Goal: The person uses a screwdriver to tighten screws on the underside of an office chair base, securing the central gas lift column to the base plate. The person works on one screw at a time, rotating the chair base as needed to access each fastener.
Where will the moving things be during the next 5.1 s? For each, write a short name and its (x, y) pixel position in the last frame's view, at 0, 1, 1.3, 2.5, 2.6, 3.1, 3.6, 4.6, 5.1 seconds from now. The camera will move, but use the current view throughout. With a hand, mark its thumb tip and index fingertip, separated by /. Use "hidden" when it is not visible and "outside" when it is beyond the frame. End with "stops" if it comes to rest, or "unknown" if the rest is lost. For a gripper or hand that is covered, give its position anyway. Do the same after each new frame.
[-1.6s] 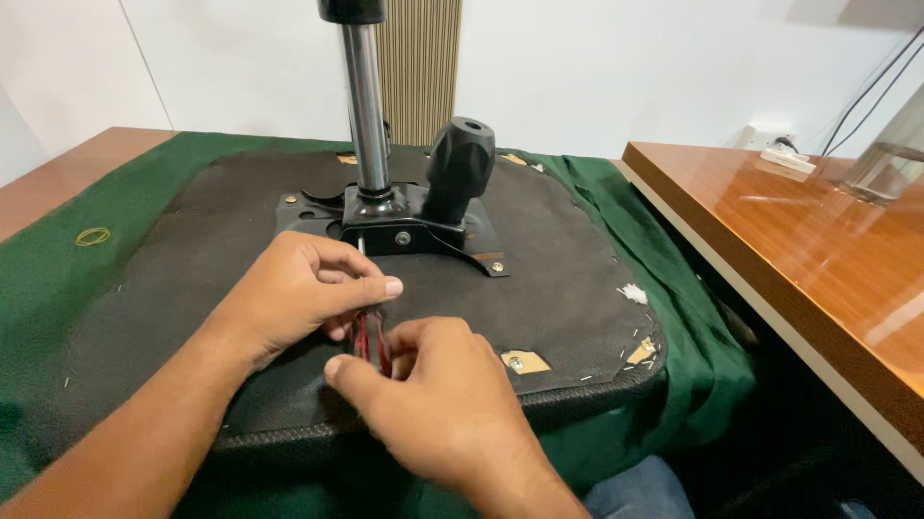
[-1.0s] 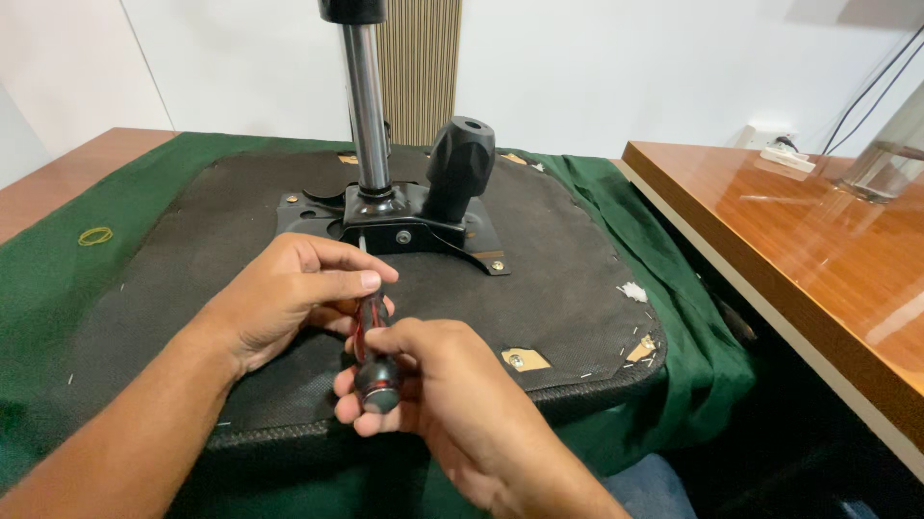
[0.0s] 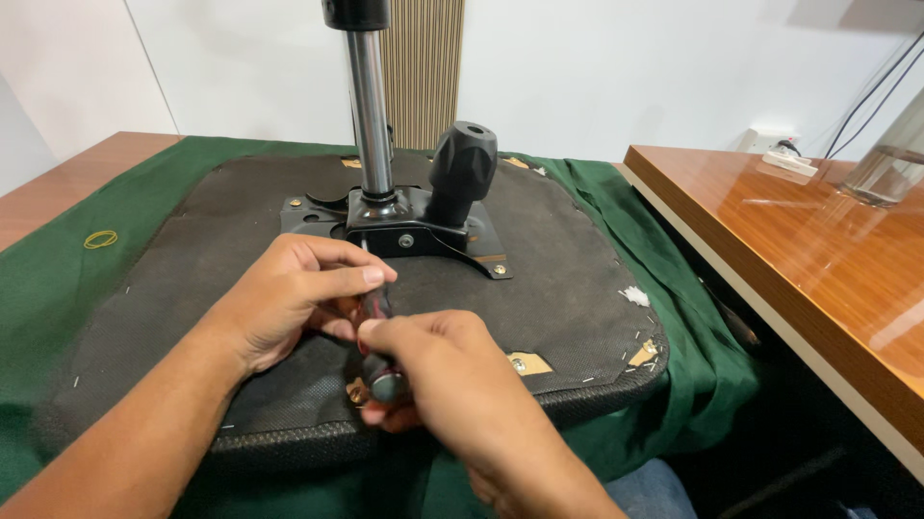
left hand: (374, 270)/(390, 279) (385, 287)/(386, 296) (386, 287)/(386, 296) (378, 280)/(393, 281) (380, 281)/(392, 281) (388, 284)/(389, 282) (380, 292)/(399, 293) (385, 289)/(398, 292) (392, 289)/(390, 301)
right hand: (373, 318)/(355, 369) (340, 381)/(381, 401) (327, 393)/(368, 397) (356, 370)/(385, 335) (357, 367)/(383, 340) (352, 396)/(391, 386) (369, 361)/(374, 378) (374, 348)/(373, 378) (348, 376)/(398, 388)

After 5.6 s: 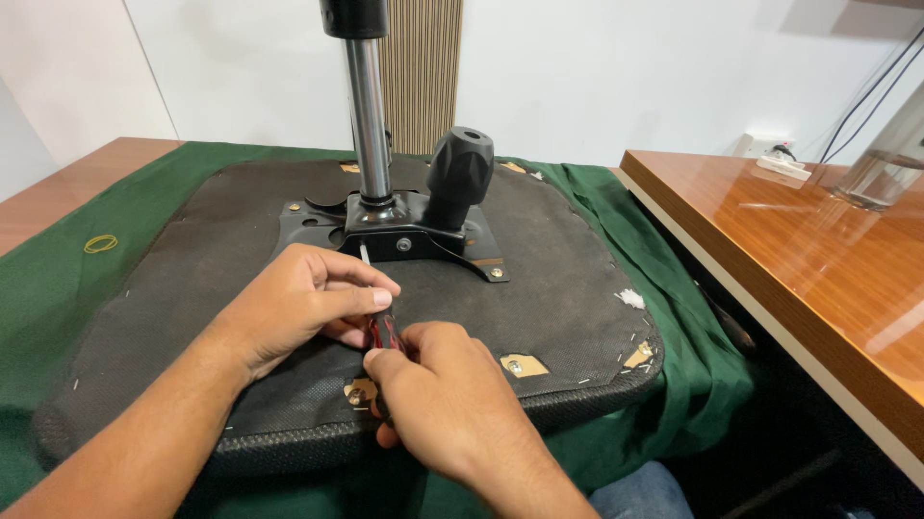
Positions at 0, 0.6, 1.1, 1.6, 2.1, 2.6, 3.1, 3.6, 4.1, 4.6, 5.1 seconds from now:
right hand: (371, 351)/(379, 390) (360, 349)/(380, 386) (347, 358)/(398, 389) (371, 345)/(374, 383) (340, 368)/(393, 381) (371, 340)/(378, 377) (351, 353)/(361, 387) (342, 374)/(374, 399) (352, 358)/(353, 375) (348, 372)/(385, 366) (360, 360)/(358, 368)

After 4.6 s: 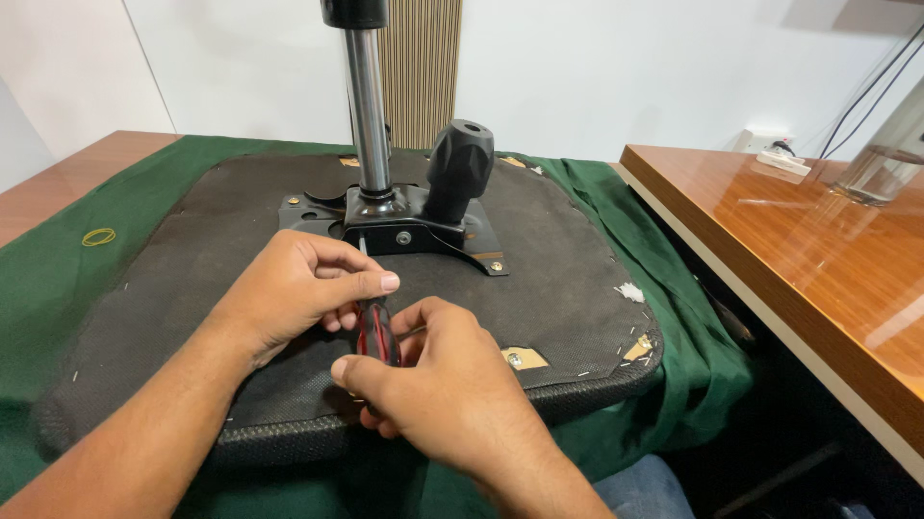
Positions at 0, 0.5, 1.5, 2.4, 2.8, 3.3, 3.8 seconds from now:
right hand: (347, 362)/(384, 357) (360, 350)/(357, 359) (343, 355)/(364, 382) (394, 321)/(362, 365) (360, 322)/(360, 375) (359, 318)/(360, 371) (382, 321)/(366, 363)

